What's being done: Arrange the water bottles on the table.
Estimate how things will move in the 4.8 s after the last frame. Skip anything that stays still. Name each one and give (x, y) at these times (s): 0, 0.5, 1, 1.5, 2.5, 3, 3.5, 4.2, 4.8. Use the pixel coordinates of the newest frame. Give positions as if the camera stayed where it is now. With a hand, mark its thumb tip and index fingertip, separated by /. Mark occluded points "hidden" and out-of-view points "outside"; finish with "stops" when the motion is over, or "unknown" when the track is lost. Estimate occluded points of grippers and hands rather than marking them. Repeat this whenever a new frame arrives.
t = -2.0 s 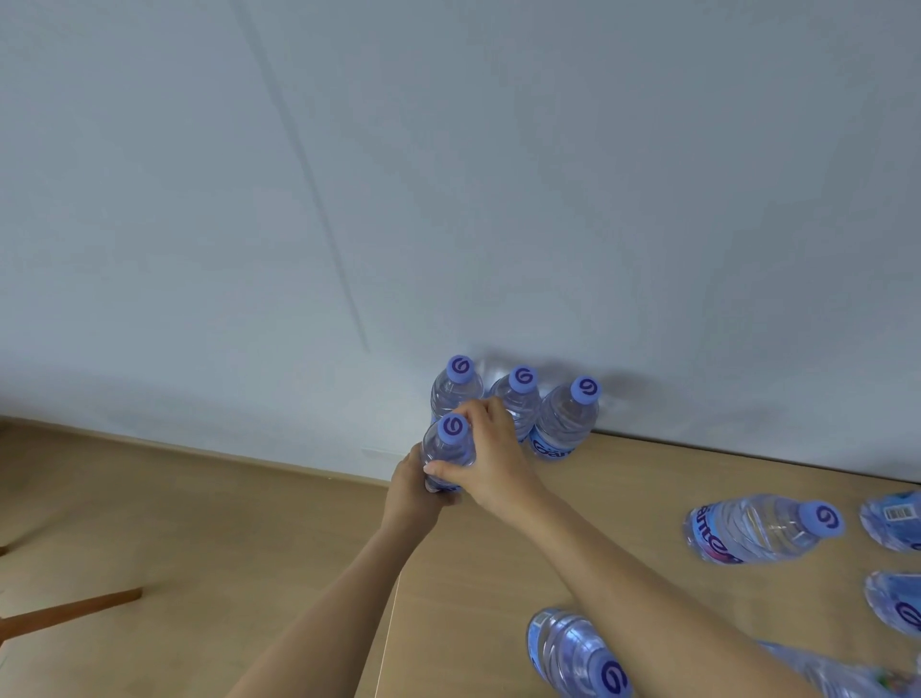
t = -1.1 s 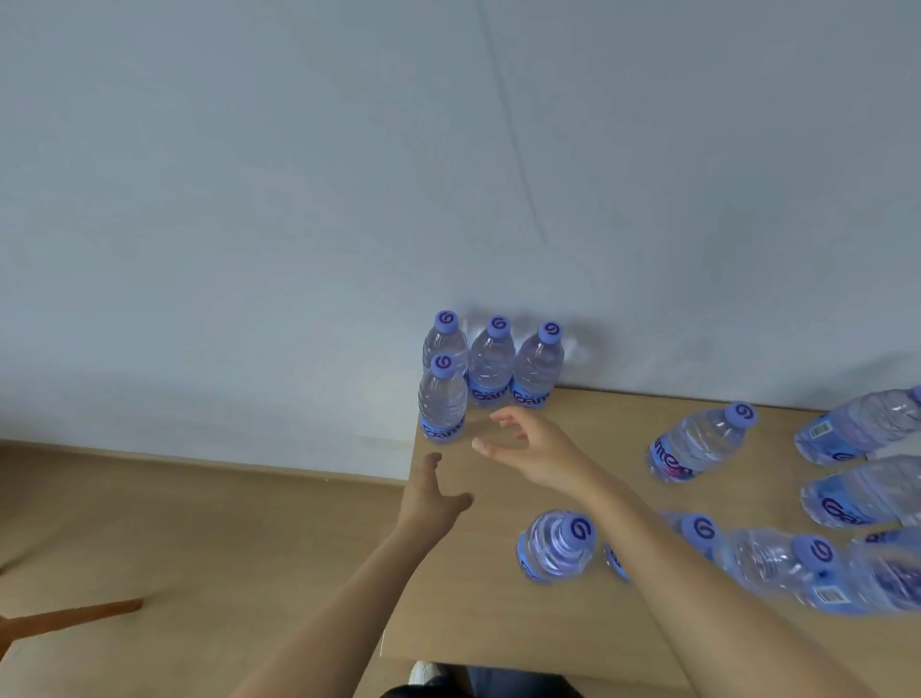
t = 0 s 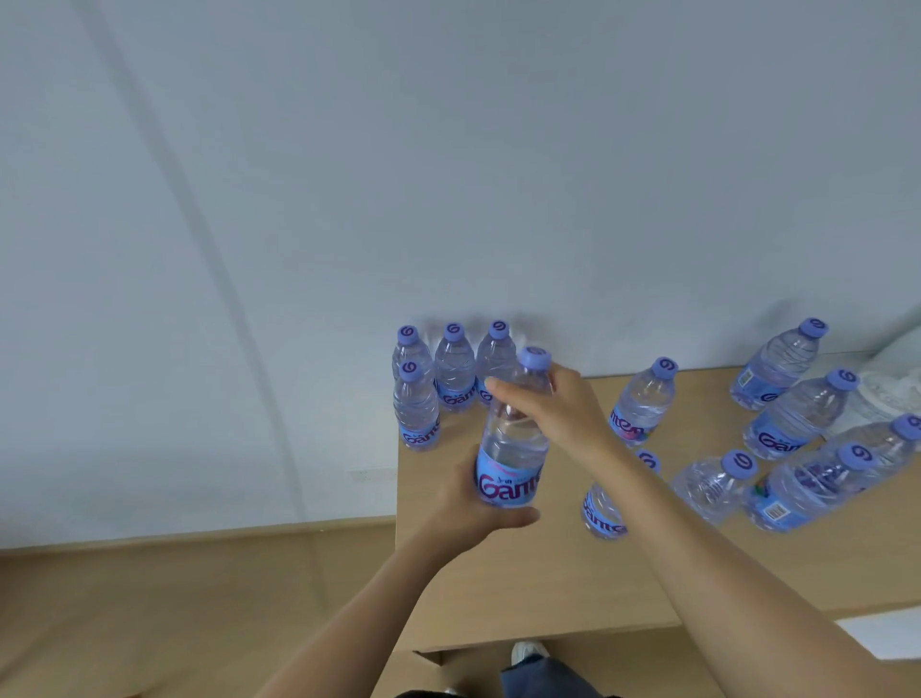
clear water bottle with blue cap: (514, 432) (519, 375) (494, 376) (481, 411) (463, 399) stops
clear water bottle with blue cap: (643, 402) (643, 402) (643, 402) (643, 402) (643, 402) (643, 402) (643, 402) (643, 402) (628, 389)
left hand: (537, 519)/(515, 462) (546, 452)/(536, 425) (526, 447)/(510, 412) (508, 458)/(479, 427) (474, 434)/(458, 435) (480, 430)/(456, 433) (512, 427)/(482, 430) (581, 408)/(564, 402) (585, 423)/(557, 400)
right hand: (490, 379)/(504, 393) (502, 304)/(503, 318) (476, 338)/(481, 336) (465, 397)/(470, 376) (451, 395)/(456, 370) (451, 396)/(459, 360) (493, 392)/(503, 350) (622, 384)/(665, 349) (623, 356)/(638, 369)

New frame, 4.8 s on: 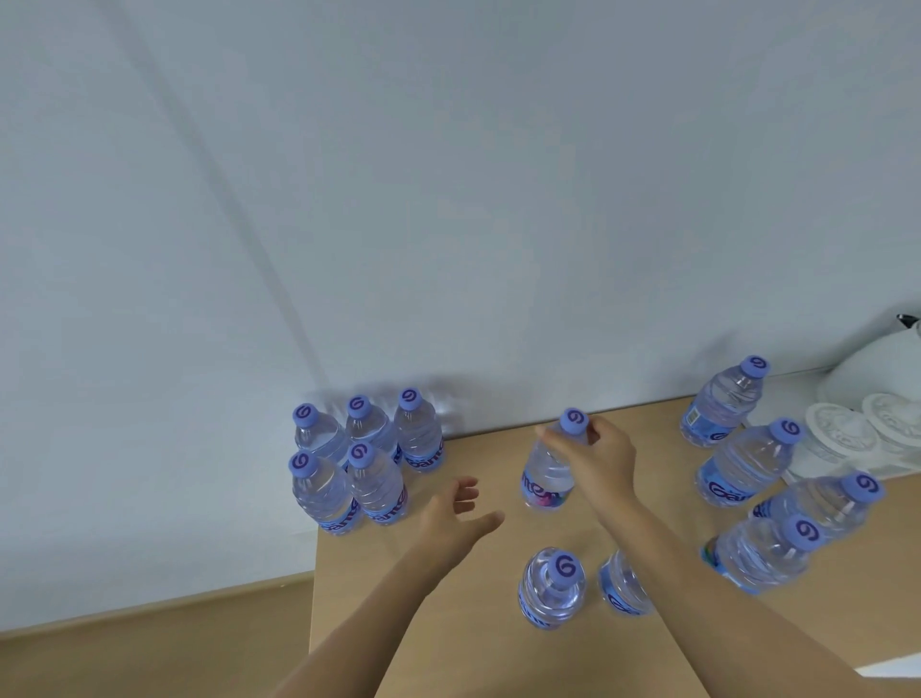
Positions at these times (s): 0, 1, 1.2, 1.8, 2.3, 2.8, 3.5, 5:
clear water bottle with blue cap: (554, 461) (462, 434) (457, 436) (455, 440) (447, 444) (426, 450) (426, 485) (425, 468)
left hand: (503, 511)/(477, 479) (503, 511)/(479, 467) (495, 506)/(473, 473) (500, 518)/(475, 484) (495, 523)/(460, 476) (471, 523)/(448, 496) (455, 548)/(430, 505) (447, 505)/(429, 507)
right hand: (542, 428)/(562, 440) (435, 375)/(450, 376) (428, 377)/(451, 369) (418, 405)/(434, 374) (424, 404)/(431, 380) (405, 412)/(416, 396) (414, 474)/(423, 451) (424, 479)/(422, 444)

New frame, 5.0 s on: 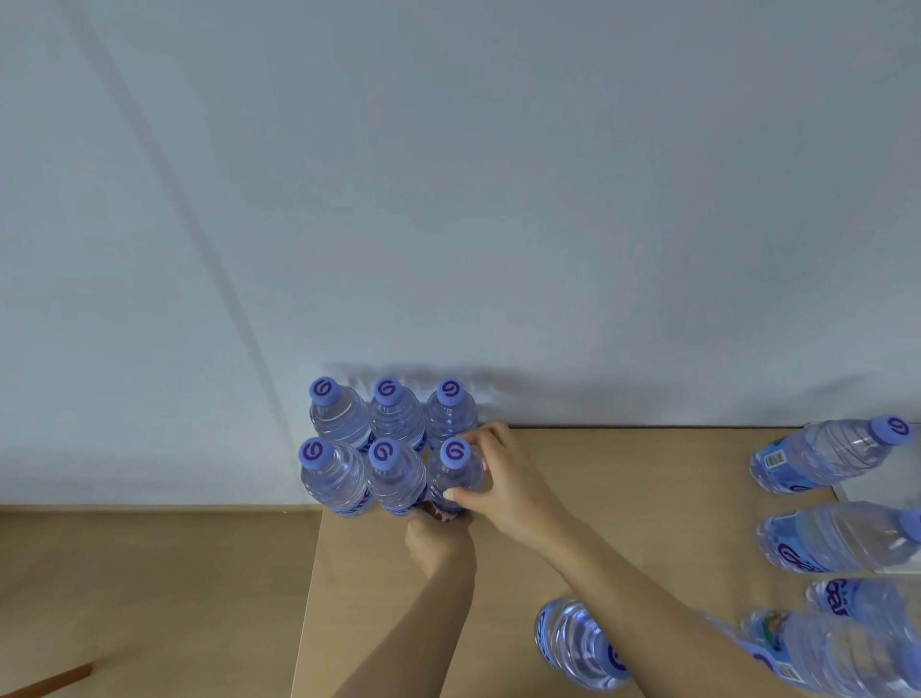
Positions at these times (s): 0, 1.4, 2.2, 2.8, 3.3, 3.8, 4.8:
clear water bottle with blue cap: (580, 643) (579, 649) (519, 576) (471, 530) (416, 532) (335, 569) (322, 582)
left hand: (470, 511)/(449, 510) (521, 649)/(512, 606) outside/(511, 651) (503, 677)/(477, 601) (440, 658)/(429, 615) (359, 675)/(337, 604) (342, 627)/(331, 581)
right hand: (453, 493)/(456, 449) (546, 669)/(582, 599) (509, 517)/(528, 523) (431, 496)/(455, 461) (373, 497)/(395, 462) (279, 585)/(316, 547) (280, 635)/(295, 575)

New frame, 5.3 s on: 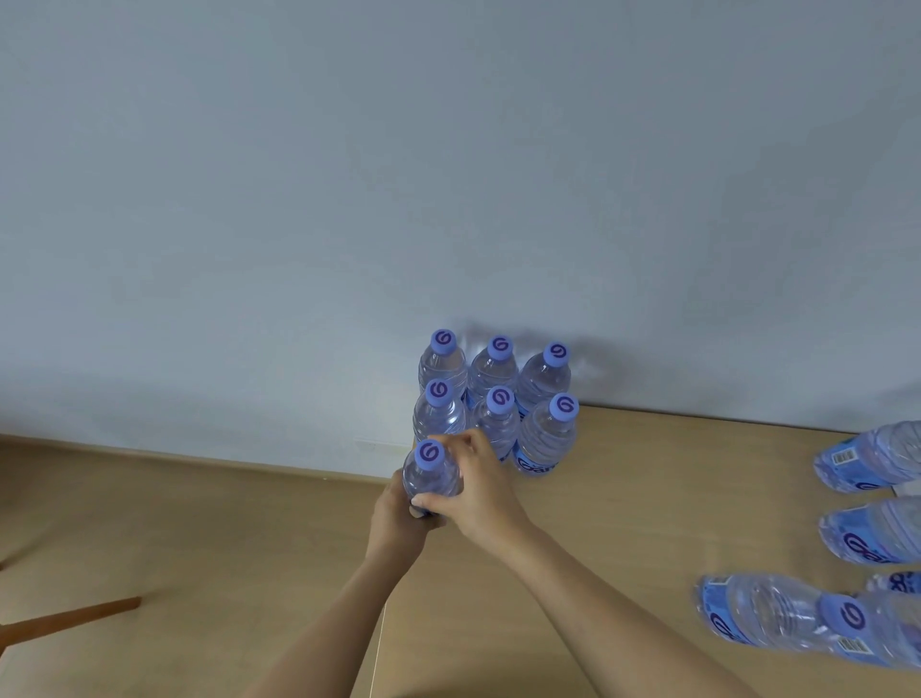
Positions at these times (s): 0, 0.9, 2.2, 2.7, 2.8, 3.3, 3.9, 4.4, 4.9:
clear water bottle with blue cap: (781, 612) (781, 612) (774, 613) (771, 570) (778, 561) (731, 537) (587, 517) (512, 528) (496, 509)
left hand: (435, 519)/(432, 474) (439, 555)/(410, 523) (775, 674)/(721, 590) (823, 693)/(777, 602) (835, 686)/(797, 607) (815, 671)/(769, 600) (622, 616)/(600, 569) (540, 594)/(520, 529) (508, 552)/(491, 515)
right hand: (411, 499)/(423, 440) (440, 505)/(470, 451) (792, 653)/(814, 594) (820, 577)/(827, 545) (824, 550)/(823, 527) (757, 495)/(736, 471) (578, 490)/(578, 455) (495, 537)/(509, 495) (478, 526)/(490, 478)

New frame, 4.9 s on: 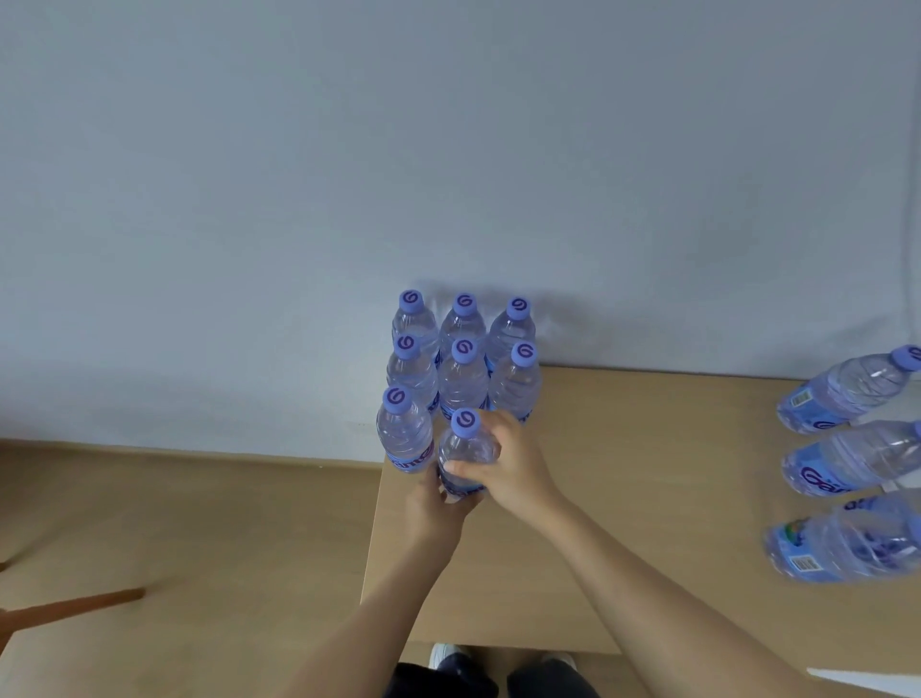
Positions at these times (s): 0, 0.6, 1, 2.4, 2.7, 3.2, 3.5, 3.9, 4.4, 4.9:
clear water bottle with blue cap: (465, 453) (461, 428) stops
clear water bottle with blue cap: (846, 545) (846, 545) (846, 545) (831, 538) (822, 532) (777, 491) (743, 477) (721, 462) (706, 456) (693, 451)
left hand: (478, 493)/(463, 461) (466, 468)/(457, 474) (474, 476)/(458, 483) (862, 590)/(831, 525) (854, 590)/(821, 527) (852, 568)/(811, 540) (824, 561)/(777, 516) (803, 542)/(763, 506) (805, 550)/(750, 506) (787, 542)/(743, 493)
right hand: (444, 463)/(455, 420) (445, 443)/(456, 399) (445, 452)/(471, 392) (904, 536)/(908, 527) (882, 545)/(892, 517) (833, 450)/(841, 444) (780, 434)/(792, 424) (748, 412)/(759, 399) (741, 421)/(731, 393) (710, 406)/(719, 388)

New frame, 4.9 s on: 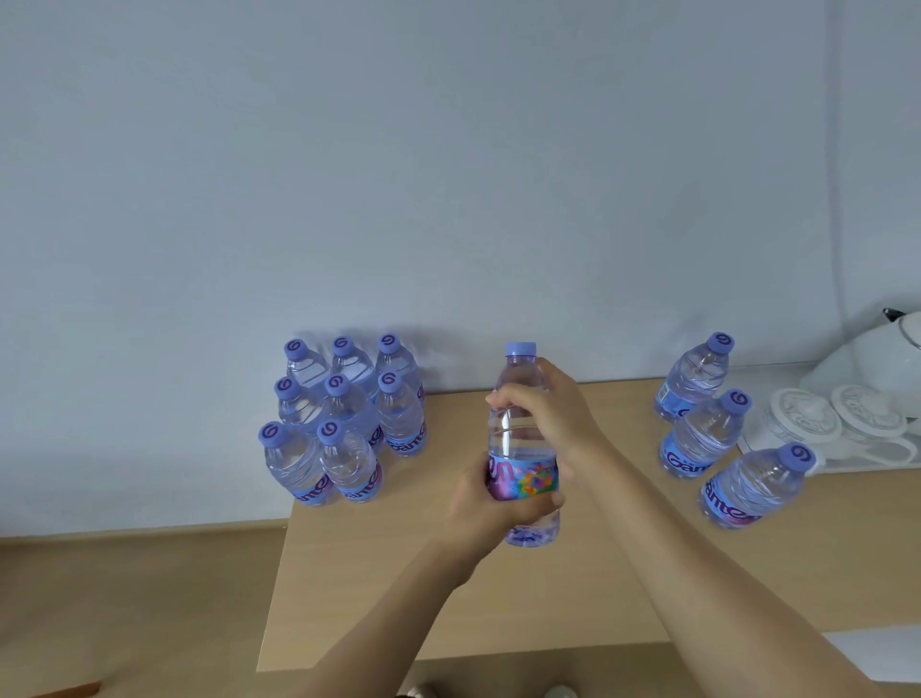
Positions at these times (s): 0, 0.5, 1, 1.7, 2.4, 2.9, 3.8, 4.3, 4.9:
clear water bottle with blue cap: (522, 445) (523, 442) (519, 436) (508, 439) (446, 458) (412, 470) (415, 446) stops
left hand: (562, 504)/(540, 470) (563, 497)/(537, 461) (558, 483)/(535, 451) (549, 497)/(519, 460) (475, 514)/(453, 473) (439, 503)/(415, 466) (434, 475)/(414, 444) (506, 494)/(462, 471) (739, 487)/(704, 448)
right hand: (492, 400)/(502, 385) (491, 398)/(512, 383) (478, 390)/(506, 374) (478, 393)/(495, 380) (425, 422)/(435, 406) (394, 481)/(402, 443) (393, 459)/(402, 414) (478, 449)/(495, 404) (758, 423)/(788, 386)

